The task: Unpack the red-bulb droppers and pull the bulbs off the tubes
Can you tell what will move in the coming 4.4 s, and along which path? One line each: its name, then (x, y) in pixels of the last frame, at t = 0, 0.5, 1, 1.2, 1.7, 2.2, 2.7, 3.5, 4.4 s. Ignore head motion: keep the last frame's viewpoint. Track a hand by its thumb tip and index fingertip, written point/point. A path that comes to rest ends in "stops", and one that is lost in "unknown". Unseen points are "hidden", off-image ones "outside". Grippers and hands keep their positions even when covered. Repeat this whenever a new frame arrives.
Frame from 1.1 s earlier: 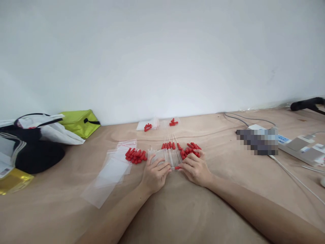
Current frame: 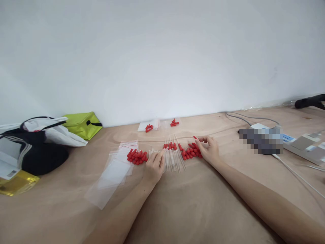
red rubber bulb: (196, 138) (193, 144) hidden hidden hidden hidden hidden hidden hidden
red rubber bulb: (180, 147) (180, 147) (180, 147) (180, 147) (180, 138) (179, 163) (177, 168) (189, 159) (198, 143)
clear dropper tube: (177, 140) (177, 140) (177, 140) (177, 140) (174, 131) (172, 164) (171, 168) (163, 166) (176, 159)
left hand: (162, 157)/(166, 149) (178, 173)/(173, 157) (173, 171)/(170, 157) (172, 171)/(169, 156) (167, 164)/(163, 152) (173, 168)/(174, 160) (173, 167)/(173, 167) (159, 166)/(161, 166) (179, 163)/(180, 162)
right hand: (198, 141)/(199, 141) (194, 146)/(196, 147) (194, 142)/(195, 144) (184, 142)/(187, 145) (182, 140)/(184, 141) (184, 164)/(180, 162) (180, 167)/(179, 167) (196, 161)/(191, 157) (199, 142)/(200, 145)

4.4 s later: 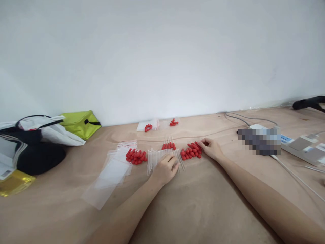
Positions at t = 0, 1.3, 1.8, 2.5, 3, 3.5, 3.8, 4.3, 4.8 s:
red rubber bulb: (174, 146) (181, 141) (180, 166) (183, 168) (202, 136) (195, 142) (195, 144) hidden hidden
clear dropper tube: (172, 139) (173, 136) (173, 169) (170, 171) (163, 160) (174, 157) hidden hidden hidden
left hand: (178, 164)/(179, 162) (164, 169)/(161, 155) (173, 170)/(175, 165) (166, 170)/(167, 173) (162, 164)/(168, 154) (177, 160)/(180, 161) (187, 171)/(182, 161) (165, 170)/(166, 167) (158, 165)/(161, 164)
right hand: (198, 142)/(200, 145) (183, 144)/(185, 146) (185, 167)/(179, 165) (188, 169)/(186, 169) (202, 139)/(202, 136) (196, 141)/(198, 143) (197, 140)/(198, 144) (185, 140)/(186, 145) (168, 139)/(175, 142)

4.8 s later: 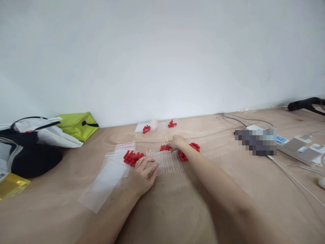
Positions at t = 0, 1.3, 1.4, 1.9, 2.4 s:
red rubber bulb: (169, 147) (180, 174) (180, 174) (205, 140) (195, 140)
clear dropper tube: (167, 140) (173, 175) (174, 175) (156, 157) (174, 156)
left hand: (156, 167)/(159, 165) (172, 173)/(173, 176) (172, 174)/(173, 176) (156, 164)/(161, 154) (173, 160)/(178, 159)
right hand: (167, 140)/(173, 144) (182, 175)/(182, 174) (183, 176)/(182, 176) (206, 144)/(203, 140) (195, 143)/(196, 142)

